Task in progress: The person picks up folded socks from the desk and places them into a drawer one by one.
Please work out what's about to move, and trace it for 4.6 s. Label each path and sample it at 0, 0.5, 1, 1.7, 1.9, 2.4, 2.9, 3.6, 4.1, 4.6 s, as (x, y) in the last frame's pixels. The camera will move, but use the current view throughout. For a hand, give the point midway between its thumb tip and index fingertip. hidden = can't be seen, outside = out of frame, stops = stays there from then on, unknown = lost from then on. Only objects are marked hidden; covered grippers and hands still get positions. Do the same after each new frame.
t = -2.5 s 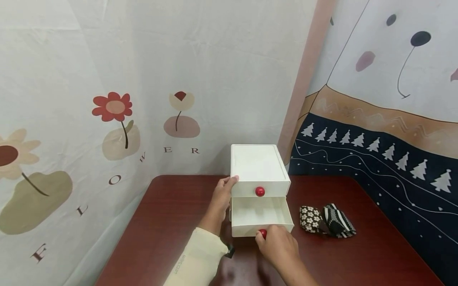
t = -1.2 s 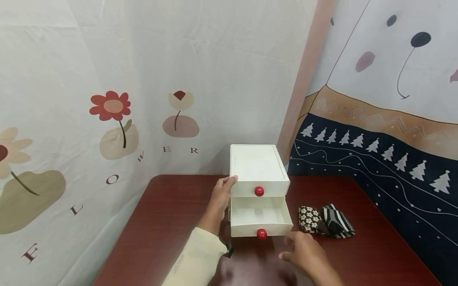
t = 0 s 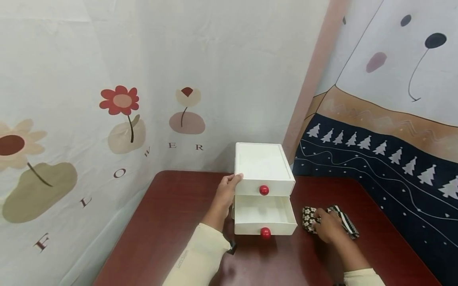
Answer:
brown floral folded socks: (312, 219) (311, 219) (309, 219) (309, 219) (309, 219) (308, 218) (309, 219) (311, 219) (315, 218) (303, 210)
right hand: (309, 221) (305, 222) (302, 222) (302, 222) (302, 222) (301, 222) (299, 222) (303, 220) (307, 218) (297, 210)

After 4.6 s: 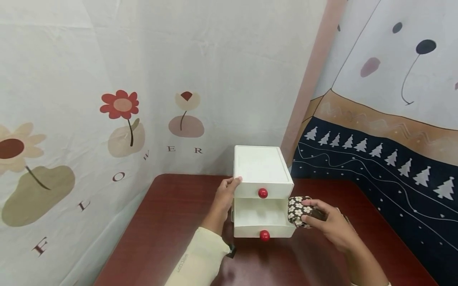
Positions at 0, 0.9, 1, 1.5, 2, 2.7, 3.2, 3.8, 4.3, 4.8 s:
brown floral folded socks: (301, 211) (273, 207) (271, 208) (263, 210) (261, 210) (263, 210) (262, 212) (264, 206) stops
right hand: (296, 211) (270, 207) (269, 208) (262, 208) (258, 213) (257, 214) (263, 215) (255, 236) stops

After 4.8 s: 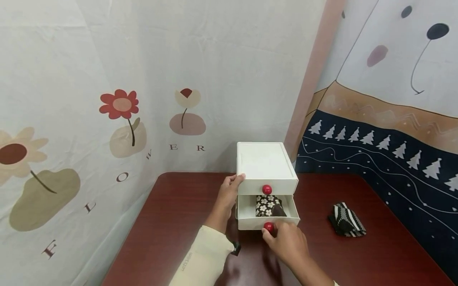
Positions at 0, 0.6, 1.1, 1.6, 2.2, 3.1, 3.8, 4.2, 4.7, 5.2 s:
white drawer with red knob: (268, 222) (266, 214) (265, 208) (264, 204) stops
right hand: (263, 235) (261, 227) (259, 219) (259, 215) (258, 212) (258, 212) (257, 220) (258, 219) (258, 222) (258, 230)

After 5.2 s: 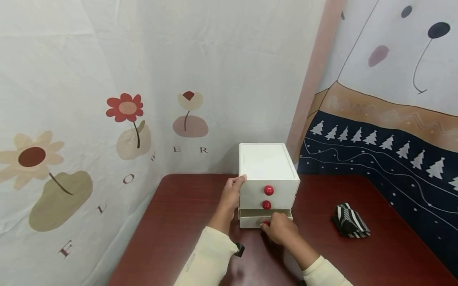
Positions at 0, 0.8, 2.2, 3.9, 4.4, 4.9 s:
white drawer with red knob: (265, 222) (267, 231) (267, 241) stops
right hand: (261, 230) (262, 242) (285, 248) unknown

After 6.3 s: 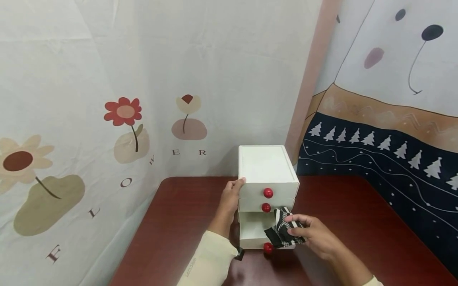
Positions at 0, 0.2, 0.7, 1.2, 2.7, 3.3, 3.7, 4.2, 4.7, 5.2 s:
white drawer with red knob: (268, 242) (268, 242) (268, 242) (268, 242) (268, 242) (269, 243) (268, 242) (266, 234) (265, 223) (265, 218)
black and white striped folded socks: (286, 229) (280, 229) (275, 227) (273, 227) (269, 226) (269, 223) (269, 223) (269, 223) (269, 223) hidden
right hand: (279, 227) (274, 225) (267, 221) (261, 221) (260, 227) (263, 249) (263, 252) (261, 243) (260, 231) (260, 226)

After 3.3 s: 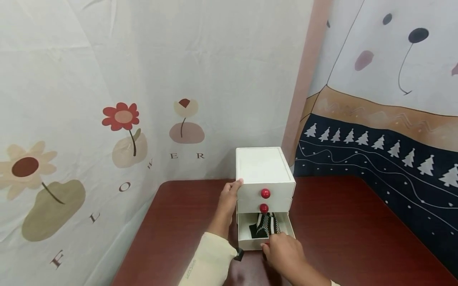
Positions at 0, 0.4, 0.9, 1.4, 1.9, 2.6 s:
white drawer with red knob: (266, 243) (266, 242) (264, 234) (263, 223) (262, 218) (262, 218)
right hand: (261, 249) (261, 253) (259, 244) (258, 232) (258, 227) (257, 227)

